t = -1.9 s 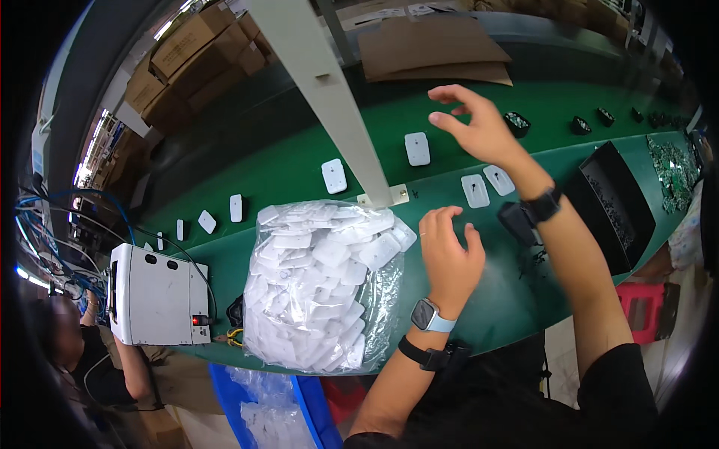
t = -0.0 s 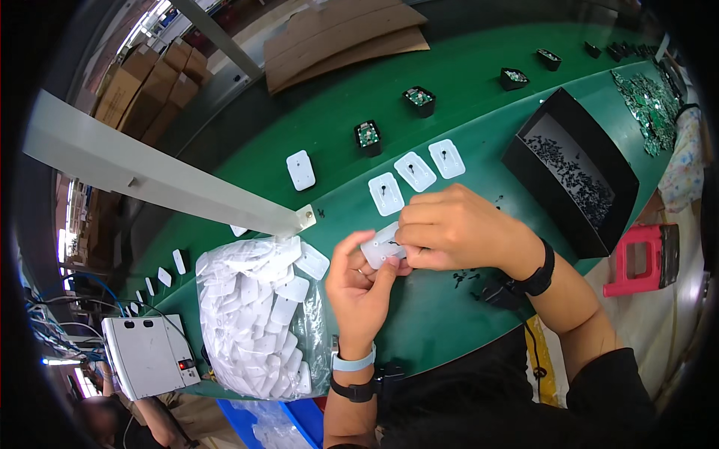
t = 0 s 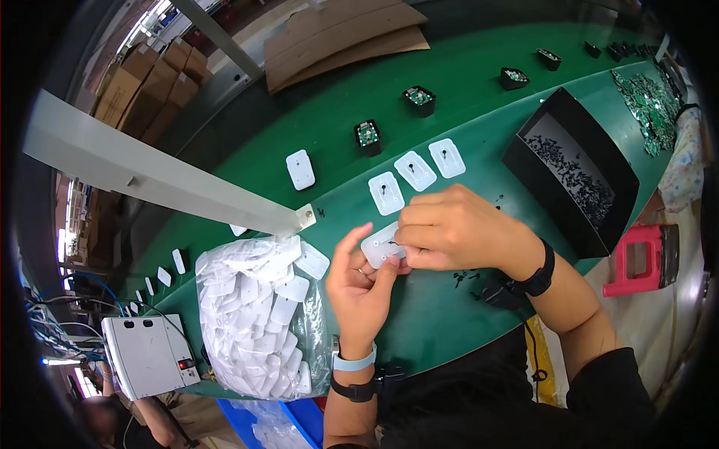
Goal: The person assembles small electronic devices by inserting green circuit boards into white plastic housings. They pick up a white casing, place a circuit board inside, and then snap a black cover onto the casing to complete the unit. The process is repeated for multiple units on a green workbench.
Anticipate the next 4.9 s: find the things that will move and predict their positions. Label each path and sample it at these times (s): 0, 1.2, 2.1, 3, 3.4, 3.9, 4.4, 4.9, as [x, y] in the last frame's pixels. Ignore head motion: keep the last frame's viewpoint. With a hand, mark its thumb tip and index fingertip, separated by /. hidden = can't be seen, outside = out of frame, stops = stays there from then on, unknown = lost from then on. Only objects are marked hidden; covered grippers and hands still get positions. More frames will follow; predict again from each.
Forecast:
white plastic cover: [382, 246] [357, 245] [330, 243] [349, 231] [357, 237] [369, 228] stops
black housing with circuit board: [367, 137] [367, 137] [369, 238] [386, 240] stops
small black button pin: [393, 240] [364, 240] [332, 238] [350, 225] [357, 231] hidden hidden hidden
left hand: [392, 258]/[377, 230] [359, 245]/[350, 230] [331, 240]/[336, 229] [333, 244]/[345, 212] [352, 253]/[350, 219] [378, 253]/[366, 222] [384, 254]/[369, 225] [384, 254]/[369, 231]
right hand: [411, 249]/[421, 242] [388, 212]/[389, 200] [397, 234]/[383, 187] [398, 223]/[371, 187] [391, 234]/[375, 196] [387, 245]/[378, 208] [390, 248]/[376, 213] [389, 248]/[377, 215]

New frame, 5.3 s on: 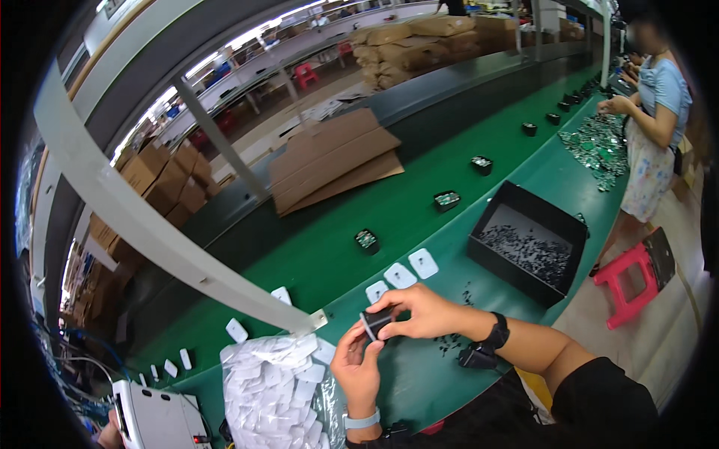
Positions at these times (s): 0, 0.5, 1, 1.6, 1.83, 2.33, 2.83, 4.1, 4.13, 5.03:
white plastic cover: [367, 327] [369, 328] [367, 329] [364, 331] [359, 331] [360, 330] [356, 332] [367, 338] [367, 338] [360, 341]
black housing with circuit board: [381, 322] [380, 325] [379, 326] [376, 328] [369, 328] [371, 327] [368, 329] [381, 330] stops
left hand: [380, 341]/[363, 325] [381, 343]/[362, 321] [378, 344]/[359, 320] [376, 343]/[358, 321] [374, 342]/[351, 321] [375, 342]/[355, 321] [371, 344]/[347, 322] [373, 347]/[355, 325] [374, 347]/[356, 325] [362, 350]/[343, 325]

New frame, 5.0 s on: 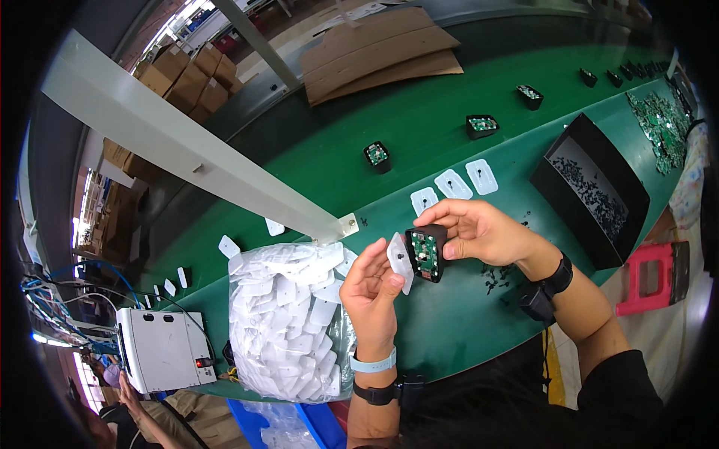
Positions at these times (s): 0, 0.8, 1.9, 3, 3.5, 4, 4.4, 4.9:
white plastic cover: [400, 262] [409, 272] [413, 265] [409, 260] [440, 257] [439, 290] [434, 296] [423, 237]
black housing with circuit board: [426, 253] [433, 259] [427, 259] [419, 254] [432, 244] [439, 274] [433, 278] [419, 229]
left hand: [402, 275]/[379, 239] [424, 294]/[392, 262] [425, 280]/[408, 262] [424, 266]/[396, 249] [433, 275]/[400, 248] [425, 278]/[414, 262] [416, 283]/[405, 270] [414, 257]/[402, 241]
right hand: [441, 258]/[417, 226] [446, 274]/[425, 243] [439, 277]/[426, 257] [430, 258]/[412, 230] [433, 269]/[439, 230] [428, 296]/[440, 255] [426, 300]/[425, 274] [428, 241]/[416, 207]

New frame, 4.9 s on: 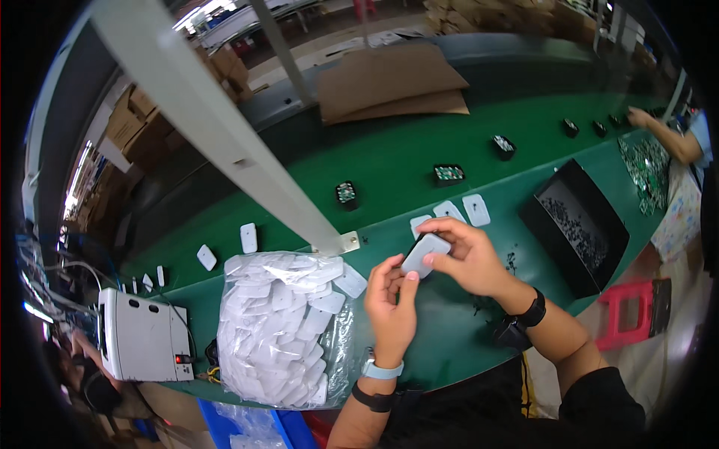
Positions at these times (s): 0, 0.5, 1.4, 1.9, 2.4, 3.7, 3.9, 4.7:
white plastic cover: [426, 256] [394, 190] [353, 203] stops
black housing with circuit board: [422, 248] [396, 195] [354, 206] stops
white plastic cover: [351, 280] [351, 280] [377, 286] [398, 278] [418, 276] [417, 282] [421, 280] [356, 273]
black housing with circuit board: [347, 195] [347, 195] [347, 195] [347, 195] [347, 195] [347, 195] [347, 195] [336, 166]
small black button pin: hidden hidden [472, 293] [454, 284] [432, 273] [424, 281] [427, 279] [357, 269]
left hand: [413, 274]/[403, 259] [395, 274]/[380, 261] [380, 286]/[365, 272] [404, 287]/[395, 267] [427, 286]/[399, 257] [417, 283]/[403, 272] [424, 278]/[424, 266] [355, 274]/[360, 268]
right hand: [428, 260]/[421, 229] [399, 187]/[392, 170] [486, 284]/[481, 285] [470, 281]/[470, 280] [444, 278]/[447, 272] [428, 288]/[424, 266] [436, 284]/[425, 255] [325, 177]/[326, 171]

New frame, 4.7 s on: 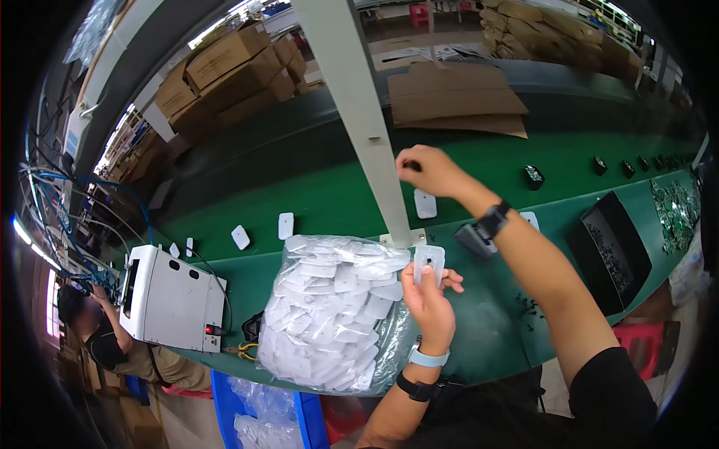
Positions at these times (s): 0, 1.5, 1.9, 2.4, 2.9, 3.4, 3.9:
white plastic cover: [428, 265] [469, 262] [471, 263] [474, 265] [452, 257] [451, 259] [447, 260]
black housing with circuit board: [412, 166] [483, 265] [485, 268] [486, 269] [476, 273] stops
small black button pin: [428, 262] [471, 260] [473, 262] [474, 262] [454, 255] stops
left hand: [426, 266]/[430, 261] [472, 281]/[462, 256] [476, 284]/[466, 258] [476, 285]/[467, 261] [448, 271]/[443, 250] [445, 273]/[445, 253] [436, 274]/[439, 253]
right hand: [402, 174]/[402, 169] [495, 268]/[491, 250] [498, 269]/[492, 248] [500, 272]/[491, 247] [498, 284]/[500, 268] [499, 287]/[498, 270] [499, 287]/[502, 277]

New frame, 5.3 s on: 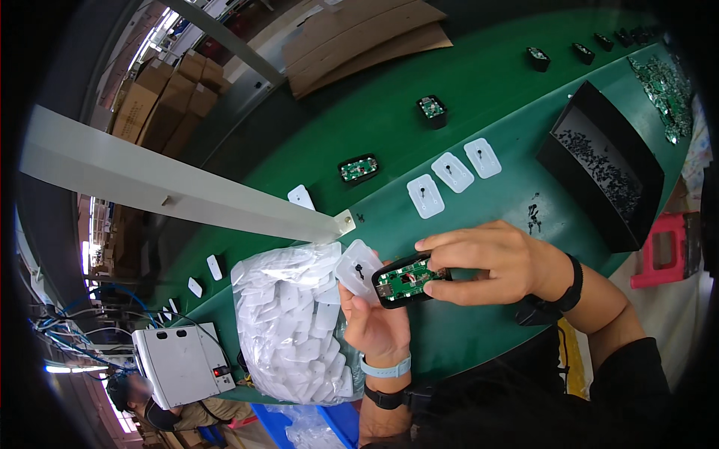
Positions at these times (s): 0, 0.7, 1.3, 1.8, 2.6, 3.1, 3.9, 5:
white plastic cover: [358, 271] [361, 270] [358, 271] [358, 272] [359, 280] [364, 278] [368, 278] [371, 257]
black housing with circuit board: [409, 280] [408, 275] [403, 278] [406, 277] [406, 284] [409, 282] [413, 276] [419, 267]
small black button pin: [358, 268] [363, 269] [359, 269] [359, 271] [360, 278] [366, 278] [370, 276] [371, 255]
left hand: [350, 299]/[350, 256] [352, 300]/[355, 256] [348, 299]/[349, 255] [352, 301]/[349, 255] [351, 311]/[352, 265] [357, 309]/[356, 263] [361, 310]/[360, 264] [367, 287]/[361, 251]
right hand: [443, 284]/[441, 283] [441, 282]/[444, 277] [442, 286]/[442, 281] [437, 283]/[443, 279] [447, 295]/[451, 286] [446, 292]/[451, 289] [444, 282]/[437, 280] [443, 284]/[434, 234]

